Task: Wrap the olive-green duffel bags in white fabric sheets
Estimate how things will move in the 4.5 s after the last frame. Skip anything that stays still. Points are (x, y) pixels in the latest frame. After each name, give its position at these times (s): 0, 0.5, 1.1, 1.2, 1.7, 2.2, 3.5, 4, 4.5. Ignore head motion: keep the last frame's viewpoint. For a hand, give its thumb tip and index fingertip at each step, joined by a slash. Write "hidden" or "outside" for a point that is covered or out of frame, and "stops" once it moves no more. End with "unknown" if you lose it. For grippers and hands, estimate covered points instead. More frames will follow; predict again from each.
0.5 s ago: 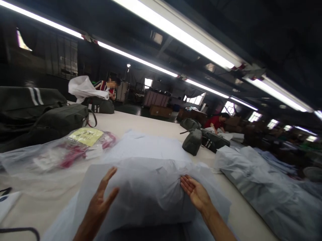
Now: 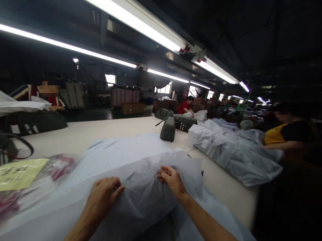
duffel bag wrapped in a white fabric sheet: (133, 201) (136, 193) (141, 185) (141, 186) (148, 180) (148, 178) hidden hidden (145, 185)
left hand: (123, 187)/(120, 189) (135, 183)/(136, 178) (157, 173)/(158, 170) (157, 172)/(158, 170) (156, 174)/(156, 172) (156, 177)/(156, 173) unknown
right hand: (161, 173)/(161, 168) (158, 174)/(157, 166) (191, 169)/(190, 165) (198, 175)/(202, 169) (196, 163)/(196, 163) unknown

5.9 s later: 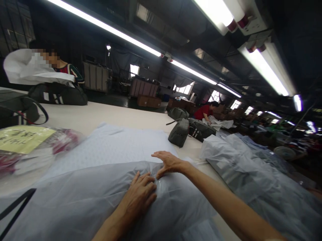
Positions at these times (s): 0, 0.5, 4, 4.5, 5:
duffel bag wrapped in a white fabric sheet: (126, 204) (125, 208) (136, 208) (100, 240) (94, 230)
left hand: (154, 195)/(157, 191) (154, 193)/(157, 190) (71, 202)/(51, 210) (73, 203)/(60, 208) (74, 204)/(62, 209)
right hand: (158, 176)/(152, 154) (160, 162)/(162, 153) (227, 198)/(227, 200) (83, 234)/(83, 230) (85, 220)/(88, 195)

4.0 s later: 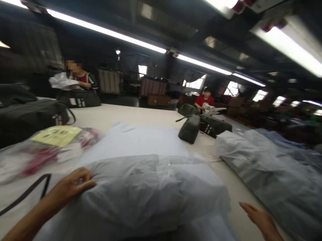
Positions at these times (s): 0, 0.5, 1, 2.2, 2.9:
duffel bag wrapped in a white fabric sheet: (146, 194) (116, 213) (111, 205) (113, 201) (128, 197)
left hand: (94, 184)/(81, 189) (95, 185)/(86, 187) (96, 185)/(88, 189) (95, 186)/(86, 189) (91, 182)/(86, 184)
right hand: (239, 193)/(239, 195) (103, 205)/(103, 203) (104, 197)/(106, 179) (104, 192)/(106, 177) (141, 147)/(144, 140)

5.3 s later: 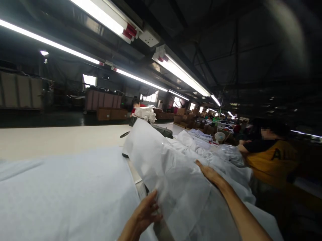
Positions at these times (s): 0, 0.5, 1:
duffel bag wrapped in a white fabric sheet: (184, 191) (192, 191) (180, 183)
left hand: (156, 190)/(157, 195) (175, 195)/(167, 193) outside

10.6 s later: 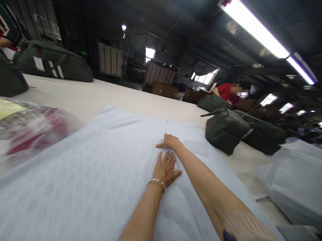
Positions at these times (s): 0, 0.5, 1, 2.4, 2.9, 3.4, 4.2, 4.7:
left hand: (182, 170)/(178, 156) (180, 170)/(176, 157) (178, 183)/(174, 168) unknown
right hand: (156, 148)/(164, 141) (180, 146)/(179, 143) outside outside unknown

